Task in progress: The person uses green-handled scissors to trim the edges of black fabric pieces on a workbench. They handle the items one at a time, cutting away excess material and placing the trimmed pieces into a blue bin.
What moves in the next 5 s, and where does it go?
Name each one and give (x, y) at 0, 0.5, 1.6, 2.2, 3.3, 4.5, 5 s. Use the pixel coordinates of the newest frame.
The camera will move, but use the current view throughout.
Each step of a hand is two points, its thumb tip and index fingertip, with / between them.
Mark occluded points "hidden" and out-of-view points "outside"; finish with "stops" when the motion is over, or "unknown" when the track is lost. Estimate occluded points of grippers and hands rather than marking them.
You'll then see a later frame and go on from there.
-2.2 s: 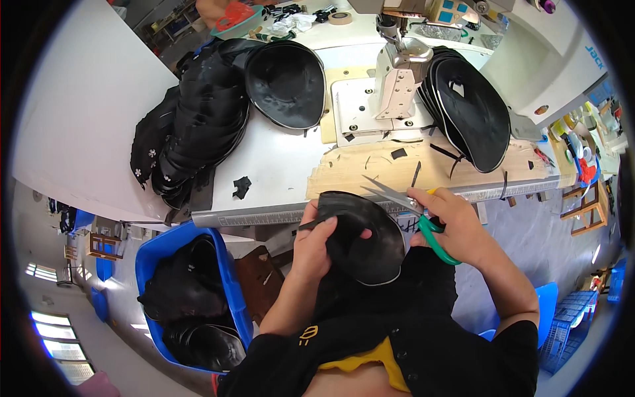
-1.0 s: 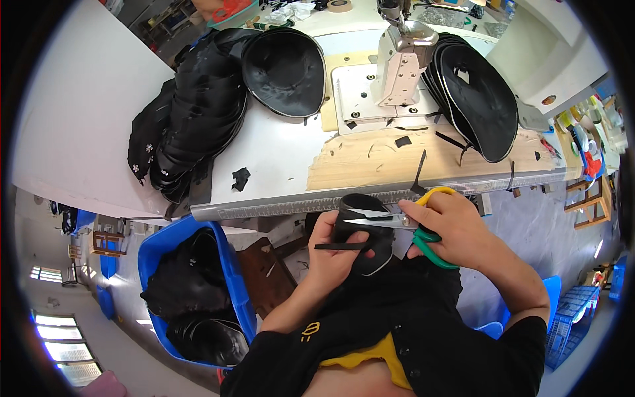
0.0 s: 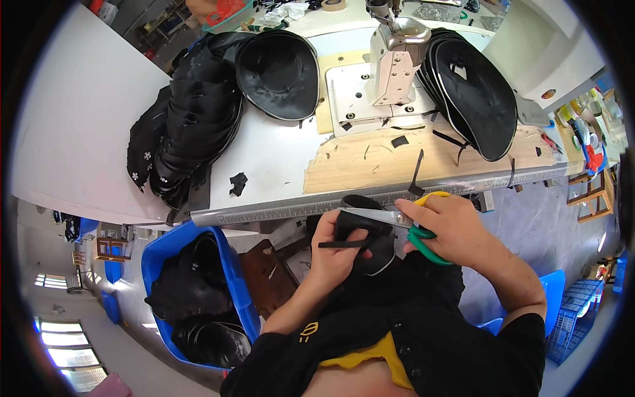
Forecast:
green and yellow handled scissors: (407, 220) (406, 220) (414, 222) (510, 209) (504, 133) (500, 159) (514, 159)
black leather piece with pale edge: (365, 235) (367, 235) (370, 236) (505, 163) (467, 79) (479, 82) (476, 83)
left hand: (362, 229)/(351, 212) (359, 224)/(349, 208) (343, 216)/(330, 200) (531, 131)/(522, 91) (455, 115)/(425, 72) (468, 114)/(444, 80) (343, 111)/(328, 91)
right hand: (407, 250)/(402, 202) (405, 249)/(403, 200) (411, 248)/(411, 204) (492, 216)/(492, 183) (486, 126)/(502, 120) (496, 136)/(500, 128) (517, 150)/(521, 140)

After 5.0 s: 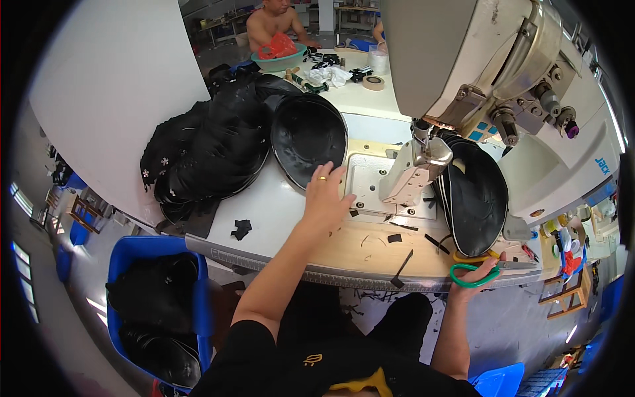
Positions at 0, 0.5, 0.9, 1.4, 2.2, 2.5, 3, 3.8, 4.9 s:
green and yellow handled scissors: (490, 266) (487, 262) (489, 265) (465, 299) (396, 233) (416, 245) (437, 241) (399, 234) (405, 238)
black leather piece with pale edge: (309, 139) (311, 138) (313, 146) (339, 229) (361, 282) (378, 276) (387, 286) (361, 280) (349, 275)
left hand: (355, 196)/(348, 174) (332, 182)/(326, 170) (333, 197)/(327, 198) (334, 181)/(334, 165) (322, 224)/(339, 229) (340, 251)/(353, 246) (363, 246)/(371, 238) stops
right hand: (495, 259)/(501, 250) (488, 255)/(496, 247) (488, 256)/(497, 249) (447, 294)/(469, 277) (384, 250)/(402, 222) (399, 258)/(419, 228) (421, 252)/(441, 220) (382, 250)/(397, 223) (378, 243)/(401, 223)

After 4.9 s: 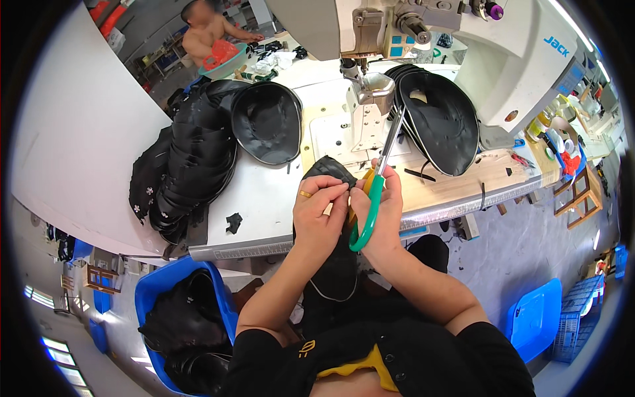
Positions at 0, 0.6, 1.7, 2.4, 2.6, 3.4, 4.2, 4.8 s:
green and yellow handled scissors: (378, 177) (364, 183) (364, 192) (402, 192) (400, 192) (372, 208) (378, 199) (388, 214)
black leather piece with pale edge: (332, 226) (336, 240) (335, 247) (345, 250) (346, 252) (354, 250) (342, 246) (350, 248)
left hand: (343, 193)/(345, 187) (334, 199)/(336, 189) (333, 195)/(335, 194) (349, 215)/(349, 214) (349, 214)/(350, 215) (346, 201)/(348, 198) (298, 235)/(295, 216) (321, 230)/(331, 215)
right hand: (352, 189)/(370, 164) (346, 201)/(356, 169) (351, 207)/(356, 172) (415, 196)/(391, 183) (415, 196)/(390, 184) (369, 224)/(369, 192) (365, 224)/(362, 188) (390, 229)/(376, 195)

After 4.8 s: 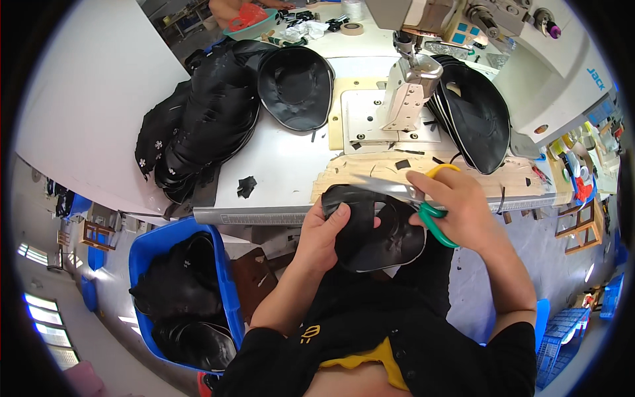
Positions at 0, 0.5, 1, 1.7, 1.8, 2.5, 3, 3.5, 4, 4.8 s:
green and yellow handled scissors: (419, 198) (427, 203) (420, 208) (426, 209) (421, 211) (420, 207) (439, 216) (434, 218) stops
left hand: (347, 205)/(357, 191) (365, 221)/(363, 198) (361, 230)/(371, 217) (372, 232)/(377, 214) (376, 232)/(380, 216) (373, 226)/(373, 202) (361, 226)/(359, 213) (360, 230)/(355, 214) (359, 228)/(352, 210) (368, 230)/(360, 208)
right hand: (418, 215)/(412, 176) (438, 208)/(422, 180) (435, 208)/(413, 184) (439, 216)/(417, 189) (436, 216)/(414, 189) (438, 210)/(417, 186) (434, 248)/(429, 198) (432, 247)/(425, 201) (433, 237)/(422, 200) (436, 238)/(424, 199)

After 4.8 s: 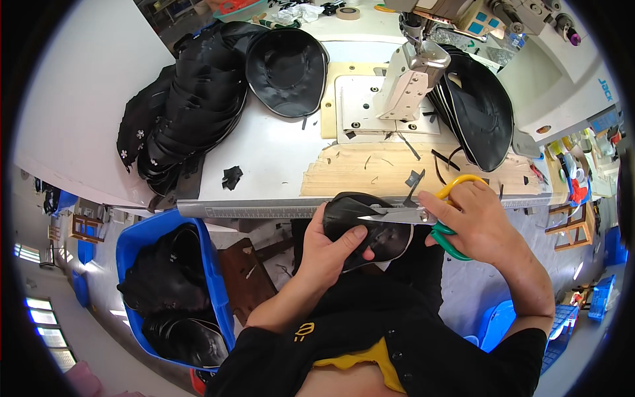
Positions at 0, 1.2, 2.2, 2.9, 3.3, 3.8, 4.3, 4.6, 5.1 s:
green and yellow handled scissors: (431, 216) (431, 219) (430, 219) (422, 232) (419, 238) (442, 230) (454, 220) (441, 230) (462, 214)
black leather piece with pale edge: (368, 228) (376, 231) (379, 234) (368, 233) (368, 233) (377, 234) (376, 237) (375, 233) (411, 244)
left hand: (364, 228)/(355, 204) (368, 233)/(367, 220) (363, 228)/(359, 216) (346, 228)/(337, 205) (347, 235)/(337, 212) (361, 232)/(359, 211) (356, 230)/(357, 206) (356, 228)/(357, 203) (389, 262)/(392, 218)
right hand: (435, 238)/(425, 197) (429, 251)/(426, 203) (423, 244)/(427, 197) (410, 259)/(423, 208) (405, 260)/(420, 216) (437, 253)/(439, 210) (441, 248)/(448, 199) (438, 254)/(440, 213) (447, 239)/(455, 193)

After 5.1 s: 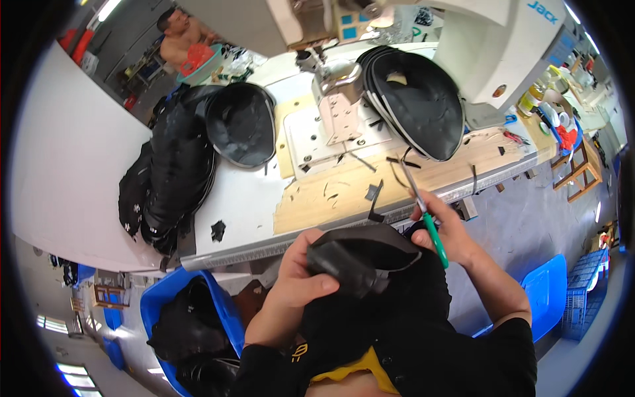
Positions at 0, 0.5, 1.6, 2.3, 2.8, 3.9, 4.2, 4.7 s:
green and yellow handled scissors: (425, 212) (490, 181) (465, 154) (487, 147) (467, 173) (467, 190) (452, 219) (353, 247)
black leather piece with pale edge: (362, 258) (441, 153) (412, 95) stops
black leather piece with pale edge: (240, 125) (240, 125) (240, 125) (243, 127) (256, 158) (277, 185) (278, 182) (338, 253)
left hand: (335, 280)/(335, 240) (413, 95)/(413, 77) (387, 173)/(371, 132) (272, 168)/(260, 151) (280, 184)/(281, 181) (217, 226)/(209, 222) (244, 158)/(238, 153) (294, 195)/(309, 200)
right hand: (412, 241)/(414, 193) (467, 194)/(468, 159) (454, 144)/(460, 136) (489, 129)/(477, 124) (463, 163)/(461, 150) (460, 187)/(462, 170) (433, 221)/(439, 198) (344, 260)/(338, 219)

